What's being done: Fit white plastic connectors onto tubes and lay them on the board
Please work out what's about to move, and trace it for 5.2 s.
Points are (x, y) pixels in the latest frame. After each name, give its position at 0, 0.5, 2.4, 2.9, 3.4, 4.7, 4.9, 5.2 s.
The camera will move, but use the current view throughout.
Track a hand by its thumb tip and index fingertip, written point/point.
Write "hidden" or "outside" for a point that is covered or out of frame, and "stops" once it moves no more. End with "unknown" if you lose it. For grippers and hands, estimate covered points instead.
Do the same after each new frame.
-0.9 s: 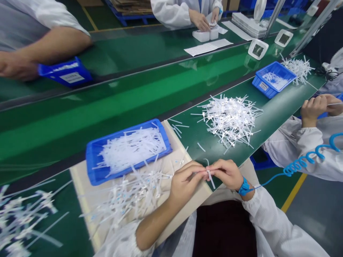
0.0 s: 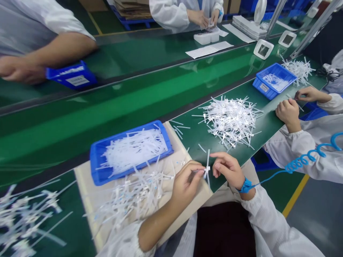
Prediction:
white connector with translucent tubes: hidden hidden hidden hidden (225, 138) (227, 141) (228, 143) (216, 144)
left hand: (202, 170)/(204, 172) (202, 167)/(203, 172) (235, 219)/(240, 207) unknown
right hand: (214, 165)/(209, 156) (208, 172)/(202, 162) (207, 148)/(202, 138) (214, 145)/(205, 145) (230, 135)/(228, 128) (281, 89)/(273, 95) (288, 90)/(281, 98) (279, 95)/(271, 104)

